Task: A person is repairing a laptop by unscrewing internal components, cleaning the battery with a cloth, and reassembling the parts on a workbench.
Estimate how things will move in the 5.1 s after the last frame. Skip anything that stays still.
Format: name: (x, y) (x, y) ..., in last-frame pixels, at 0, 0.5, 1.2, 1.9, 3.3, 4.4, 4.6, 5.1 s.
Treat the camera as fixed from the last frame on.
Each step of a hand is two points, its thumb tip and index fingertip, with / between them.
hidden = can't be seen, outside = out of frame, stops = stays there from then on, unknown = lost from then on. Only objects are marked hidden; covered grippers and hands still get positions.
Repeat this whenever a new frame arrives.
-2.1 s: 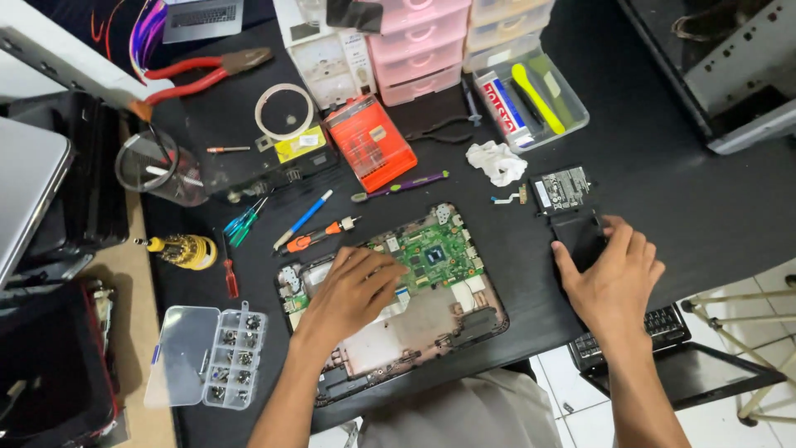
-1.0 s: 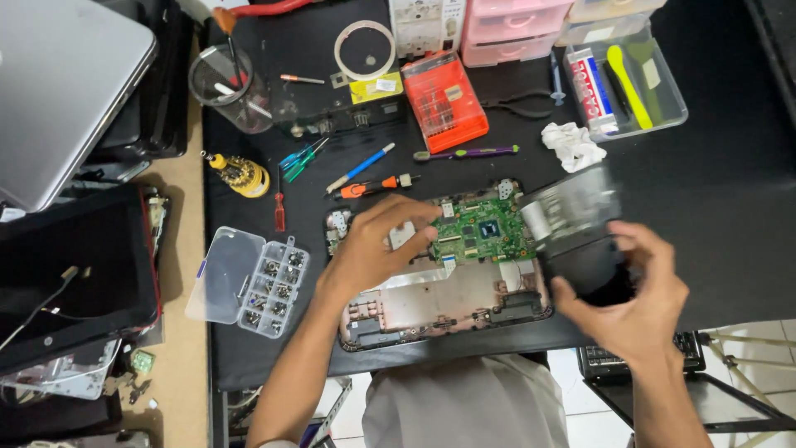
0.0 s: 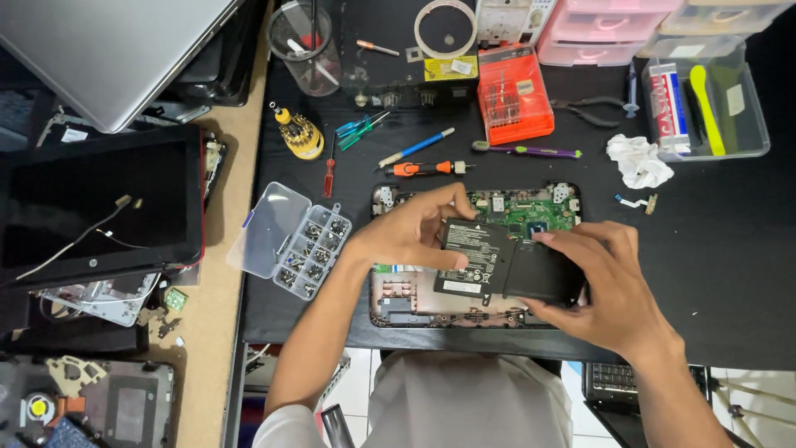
black laptop battery: (507, 265) (496, 238) (472, 204) (481, 189) (473, 175) (468, 194) (487, 184) (467, 195)
crumpled white cloth: (639, 162) (639, 162) (639, 162) (637, 148) (483, 190) (458, 175) (436, 223) (460, 188)
left hand: (467, 263)/(464, 223) (411, 185)/(506, 175) (374, 143)/(484, 137) (433, 142)/(468, 145) (410, 138)/(454, 125) (432, 142)/(473, 147) (418, 142)/(475, 138) (435, 146)/(494, 137)
right hand: (524, 302)/(542, 240) (504, 283)/(534, 227) (486, 230)/(488, 209) (632, 162)/(646, 137) (498, 199)/(490, 184) (477, 180)/(461, 173) (443, 219)/(435, 219) (460, 194)/(453, 191)

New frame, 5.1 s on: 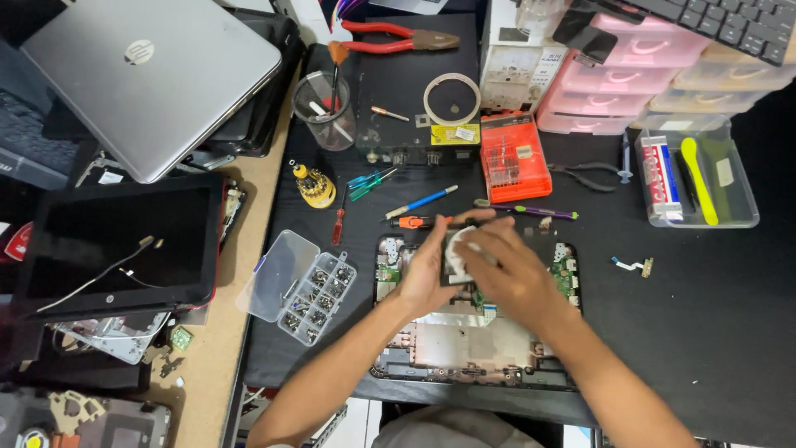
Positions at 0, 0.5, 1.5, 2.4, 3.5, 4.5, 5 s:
black laptop battery: (466, 255) (462, 268) (479, 228) (465, 237) (470, 223) (465, 218) (460, 244)
crumpled white cloth: (460, 249) (458, 244) (440, 281) (477, 239) (466, 230) stops
left hand: (438, 209)/(493, 203) (449, 218)/(480, 211) (404, 207)/(456, 186) (400, 212)/(456, 190) (420, 217)/(452, 197) (409, 214)/(446, 187) (410, 215)/(451, 193)
right hand: (460, 254)/(454, 251) (467, 245)/(456, 244) (440, 291)/(449, 292) (484, 236)/(477, 242) (473, 236)/(470, 225) (470, 249)/(460, 236) (482, 241)/(469, 232)

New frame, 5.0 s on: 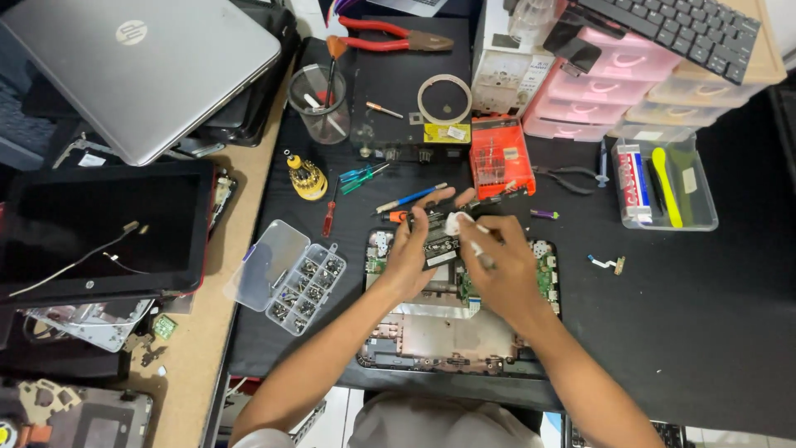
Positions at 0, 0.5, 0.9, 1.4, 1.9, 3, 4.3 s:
black laptop battery: (450, 236) (457, 215) (445, 208) (454, 221) (452, 219) (456, 212) (444, 207)
crumpled white cloth: (458, 225) (449, 226) (501, 202) (460, 217) (466, 220) (533, 184) (503, 210)
left hand: (404, 207)/(443, 187) (403, 202)/(439, 184) (431, 194)/(419, 178) (428, 228)/(430, 213) (440, 206)/(426, 205) (431, 202)/(441, 174) (420, 201)/(429, 173)
right hand: (471, 234)/(459, 226) (457, 235)/(448, 229) (512, 212)/(499, 198) (472, 230)/(459, 231) (481, 233)/(465, 229) (542, 189)/(534, 180) (507, 205)/(516, 199)

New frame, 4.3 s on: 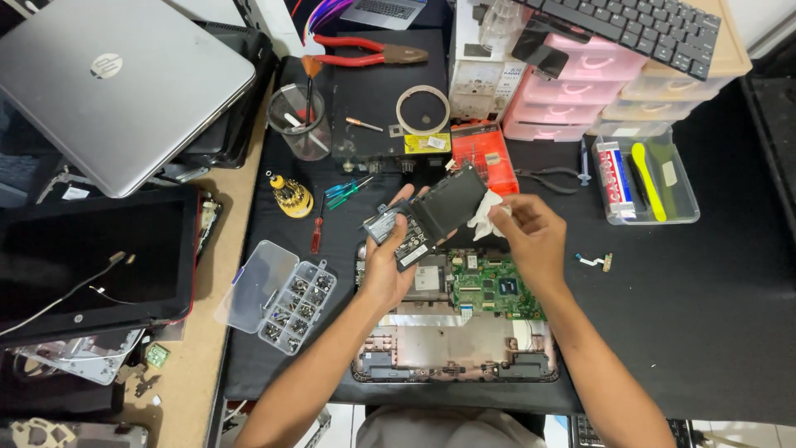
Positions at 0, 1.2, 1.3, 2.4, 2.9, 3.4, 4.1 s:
black laptop battery: (427, 218) (435, 222) (439, 224) (461, 251) (466, 264) (460, 267) (462, 250)
crumpled white cloth: (486, 215) (533, 196) (534, 194) (524, 214) (520, 219) (454, 239) (494, 217)
left hand: (402, 214)/(410, 185) (411, 220)/(419, 189) (419, 219)/(427, 189) (447, 240)/(455, 218) (461, 255)/(458, 212) (457, 255)/(459, 225) (456, 257)/(452, 227)
right hand: (490, 211)/(498, 204) (539, 194)/(538, 190) (543, 191)/(543, 188) (525, 202)/(525, 211) (508, 207)/(504, 207) (462, 235)/(455, 236) (487, 197)/(480, 205)

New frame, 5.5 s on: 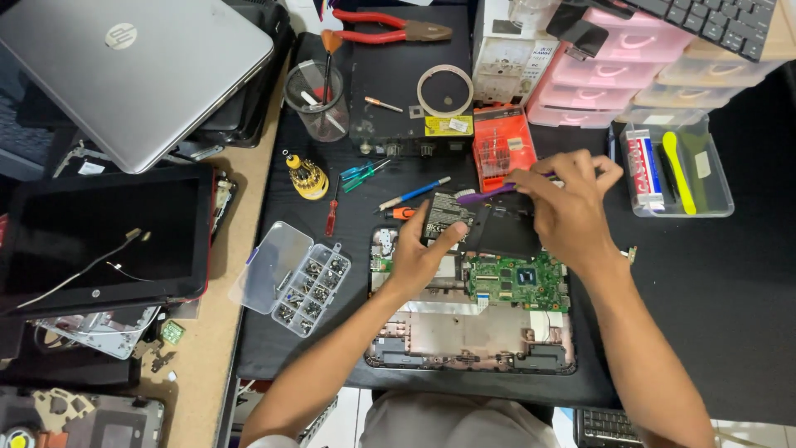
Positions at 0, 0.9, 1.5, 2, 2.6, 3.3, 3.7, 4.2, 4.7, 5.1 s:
black laptop battery: (481, 227) (497, 261) (477, 313) stops
purple toothbrush: (504, 189) (553, 245) (520, 308) (472, 272) (467, 250) (468, 248) (474, 249) (491, 284) (484, 291) (485, 291)
left hand: (446, 230)/(440, 208) (464, 290)/(464, 204) (439, 286)/(447, 276) (437, 289)/(443, 270) (427, 291)/(429, 275) stops
right hand: (529, 178)/(510, 179) (537, 253)/(545, 272) (518, 305)/(529, 311) (477, 263)/(491, 258) (480, 255)/(484, 249) (482, 255)/(483, 244) (483, 250)/(485, 245) (487, 282)/(502, 270) (470, 293)/(493, 279) (473, 295)/(494, 282)

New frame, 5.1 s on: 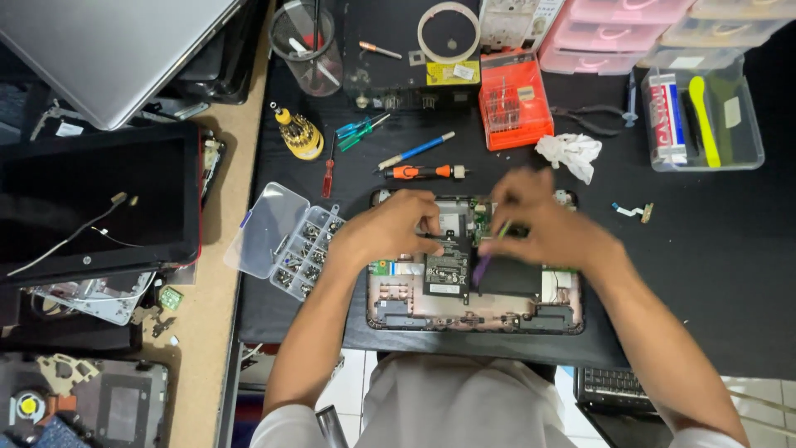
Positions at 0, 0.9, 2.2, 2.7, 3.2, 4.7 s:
purple toothbrush: (494, 245) (487, 246) (508, 263) (512, 294) (512, 296) (491, 250)
left hand: (434, 251)/(430, 237) (436, 253)/(429, 241) (450, 293)/(463, 226) (455, 302)/(463, 228) (457, 303)/(465, 229) (455, 308)/(473, 241)
right hand: (479, 255)/(501, 240) (474, 260)/(489, 244) (502, 259)/(522, 257) (509, 289)/(521, 291) (514, 292)/(525, 291) (489, 264)/(492, 249)

